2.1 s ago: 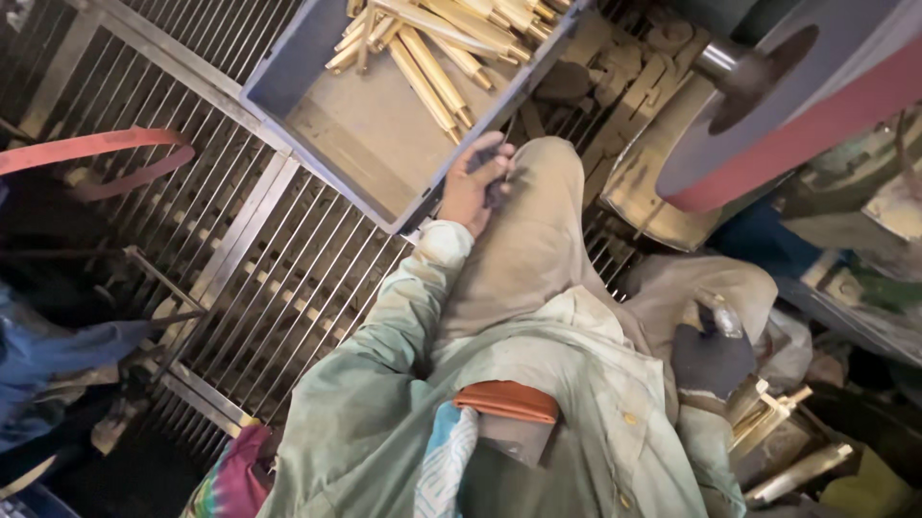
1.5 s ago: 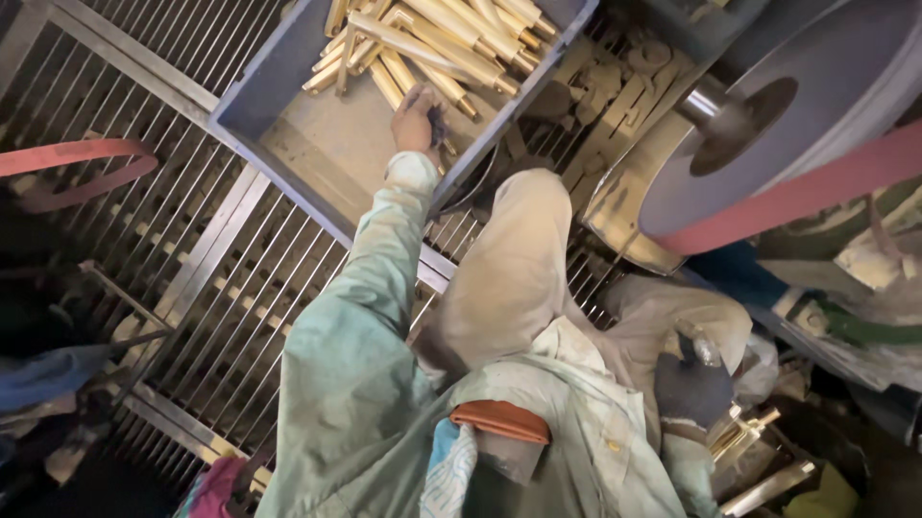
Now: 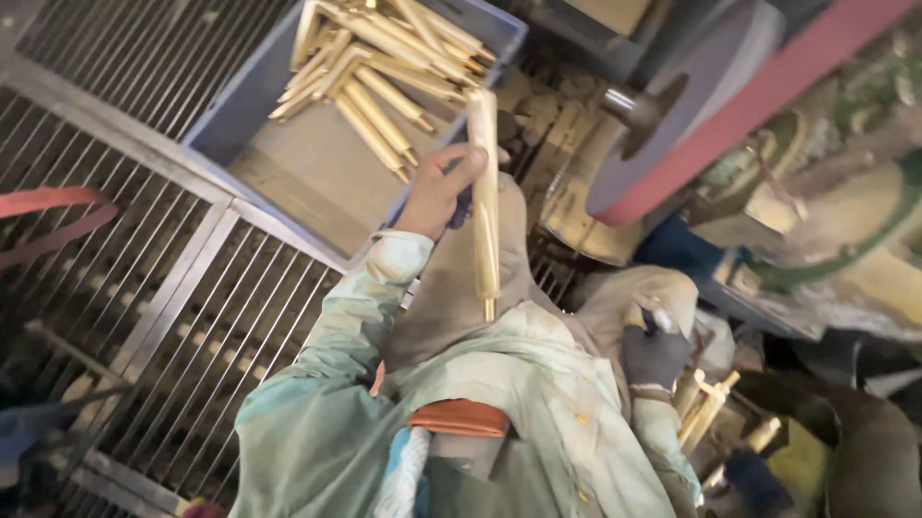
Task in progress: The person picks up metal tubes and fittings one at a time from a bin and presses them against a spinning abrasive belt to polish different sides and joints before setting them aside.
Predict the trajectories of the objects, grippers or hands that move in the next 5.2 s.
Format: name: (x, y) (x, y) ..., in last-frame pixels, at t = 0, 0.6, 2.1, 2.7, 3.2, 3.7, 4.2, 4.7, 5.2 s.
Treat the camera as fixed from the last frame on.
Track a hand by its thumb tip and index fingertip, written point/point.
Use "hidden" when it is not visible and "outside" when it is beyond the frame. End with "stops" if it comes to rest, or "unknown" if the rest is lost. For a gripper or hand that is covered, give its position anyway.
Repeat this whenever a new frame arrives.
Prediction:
L-shaped brass tube: (486, 201) (594, 258) (647, 236) (677, 288) (658, 260) (638, 251) (629, 253) (632, 249) (622, 252)
left hand: (483, 153)/(503, 161) (628, 225)/(628, 242) (656, 237)/(654, 224) (605, 283)/(607, 270) (587, 262)/(595, 238) (582, 252)/(583, 249) (580, 242)/(580, 250) (566, 257)/(577, 227) (574, 241)/(572, 247)
right hand: (637, 316)/(645, 301) (644, 324)/(655, 306) (625, 300)/(650, 267) (679, 306)/(704, 282) (650, 260)/(677, 245) (641, 260)/(662, 253) (619, 258)/(640, 258) (621, 265)/(644, 258) (613, 258)/(632, 253)

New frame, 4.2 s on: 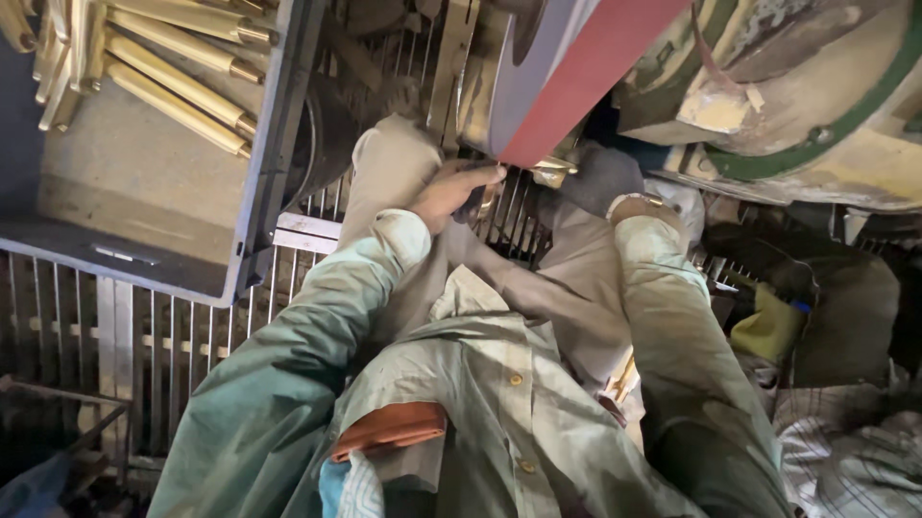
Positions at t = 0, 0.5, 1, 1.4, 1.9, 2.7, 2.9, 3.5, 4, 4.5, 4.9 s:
L-shaped brass tube: (562, 168) (563, 163) (554, 168) (553, 160) (538, 168) (521, 171) (514, 169) (522, 213) (523, 188) (445, 158) (432, 139)
left hand: (500, 174)/(503, 180) (488, 193)/(494, 153) (493, 172)/(495, 177) (481, 195)/(485, 149) (482, 172)/(484, 175) (471, 185)/(474, 181) (474, 163)/(474, 172) (530, 250)/(522, 212) (488, 226)/(496, 218) (427, 156)/(428, 136) (421, 127)/(422, 118)
right hand: (552, 174)/(579, 165) (555, 183)/(582, 167) (546, 176)/(569, 161) (552, 172)/(575, 152) (526, 169)/(541, 150) (521, 162)/(535, 138) (519, 166)/(529, 141) (539, 239)/(544, 218) (561, 246)/(552, 233) (511, 240)/(510, 205) (492, 232)/(487, 194)

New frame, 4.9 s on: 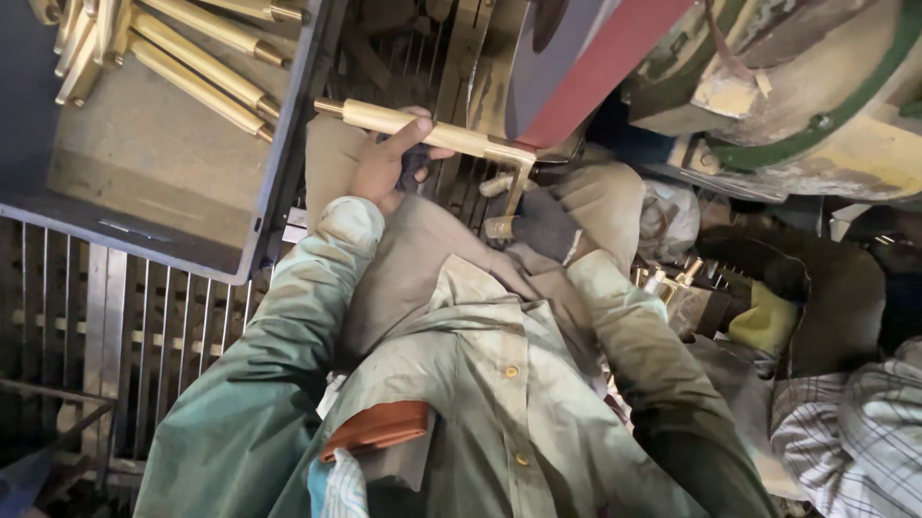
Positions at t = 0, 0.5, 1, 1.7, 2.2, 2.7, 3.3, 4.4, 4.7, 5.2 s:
L-shaped brass tube: (436, 135) (437, 134) (443, 135) (447, 131) (455, 135) (456, 134) (484, 166) (572, 186) (582, 191) (578, 183)
left hand: (425, 122)/(426, 115) (434, 116)/(437, 130) (435, 120)/(441, 123) (448, 116)/(448, 130) (455, 135)/(458, 120) (462, 123)/(465, 129) (491, 185)/(498, 157) (435, 135)/(433, 133) (487, 130)/(489, 151) (485, 130)/(490, 142)
right hand: (493, 229)/(490, 192) (511, 206)/(489, 201) (498, 224)/(495, 206) (521, 190)/(499, 193) (508, 220)/(508, 198) (523, 205)/(509, 204) (553, 217)/(570, 189) (624, 244)/(651, 217) (634, 232)/(654, 211) (635, 221)/(649, 194)

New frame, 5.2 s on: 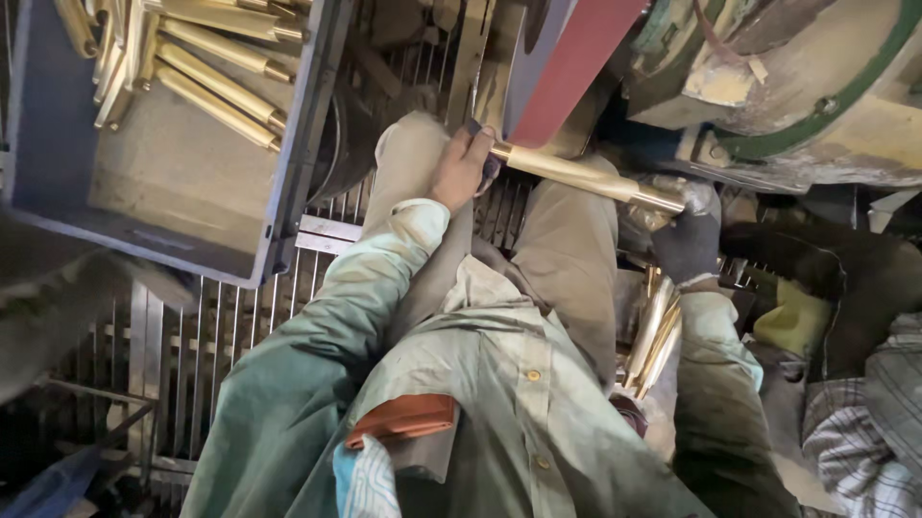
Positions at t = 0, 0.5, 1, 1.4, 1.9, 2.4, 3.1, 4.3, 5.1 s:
L-shaped brass tube: (585, 177) (586, 182) (590, 177) (583, 175) (577, 169) (578, 169) (574, 166) (575, 163) (565, 168)
left hand: (489, 130)/(496, 142) (483, 132)/(490, 146) (486, 131)/(488, 145) (484, 131)/(490, 147) (480, 129)/(482, 143) (474, 128)/(477, 145) (475, 131)/(473, 142) (468, 128)/(471, 137) (464, 127)/(467, 141)
right hand: (646, 212)/(659, 184) (675, 205)/(654, 205) (650, 213)/(662, 184) (642, 217)/(646, 192) (665, 206)/(654, 211) (639, 204)/(650, 175) (662, 188)/(652, 185) (646, 196)/(651, 175) (654, 164)/(639, 165)

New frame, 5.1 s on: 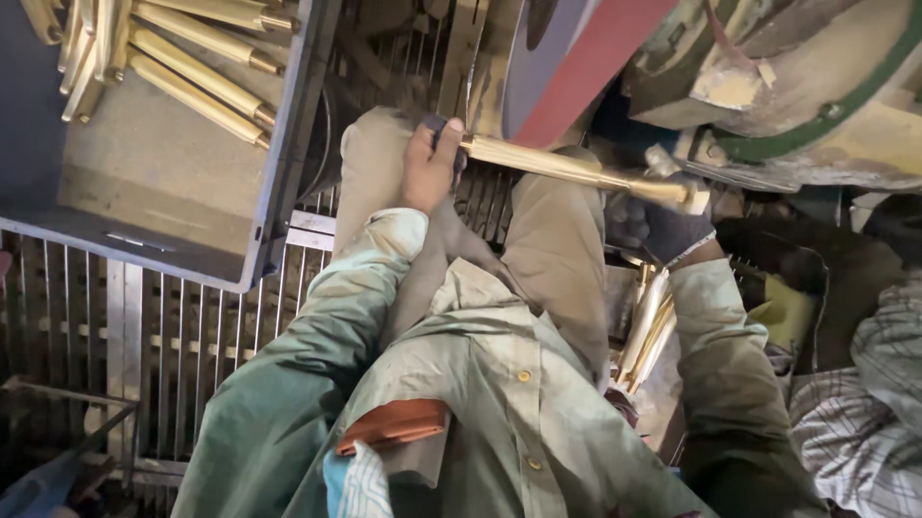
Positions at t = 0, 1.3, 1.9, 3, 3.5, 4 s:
L-shaped brass tube: (559, 167) (532, 162) (530, 163) (524, 158) (515, 156) (516, 150)
left hand: (457, 124)/(459, 138) (443, 124)/(444, 138) (428, 120)/(435, 130) (419, 115)/(429, 126) (417, 114)/(425, 127) (410, 114)/(419, 125)
right hand: (648, 165)/(632, 165) (605, 188)/(600, 183) (594, 197)/(600, 174) (593, 189)/(599, 165) (586, 178)/(584, 166) (600, 182)/(599, 165)

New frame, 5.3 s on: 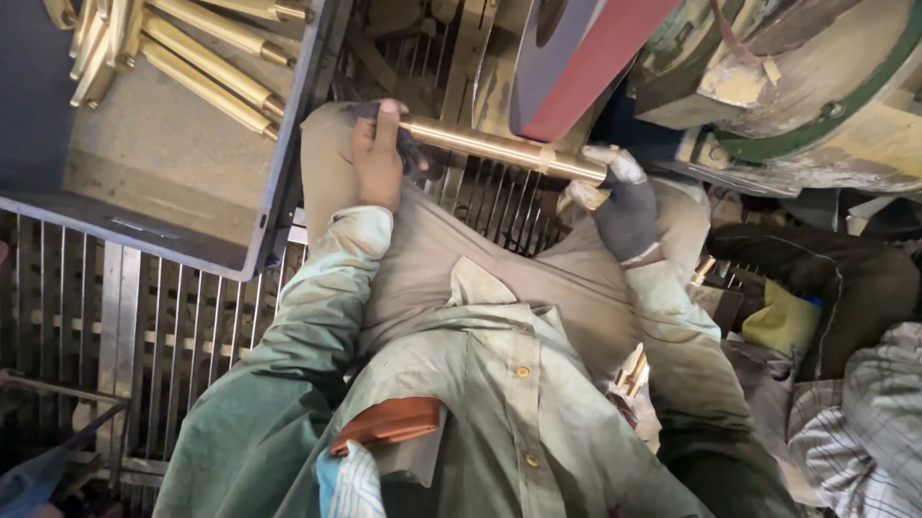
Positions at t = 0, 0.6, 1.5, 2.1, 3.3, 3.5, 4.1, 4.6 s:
L-shaped brass tube: (504, 150) (494, 149) (487, 146) (492, 149) (534, 209) (532, 201) (528, 189) (517, 173)
left hand: (387, 105)/(403, 115) (387, 109)/(403, 119) (363, 102)/(383, 111) (371, 109)/(388, 114) (478, 130)/(494, 145) (488, 134)/(498, 145) (498, 137)/(513, 149) (488, 137)/(506, 145)
right hand: (573, 189)/(579, 161) (573, 173)/(571, 165) (556, 181)/(569, 153) (600, 144)/(577, 165) (527, 288)/(526, 297) (521, 275)/(516, 289) (498, 241)/(495, 278) (495, 202)/(489, 221)

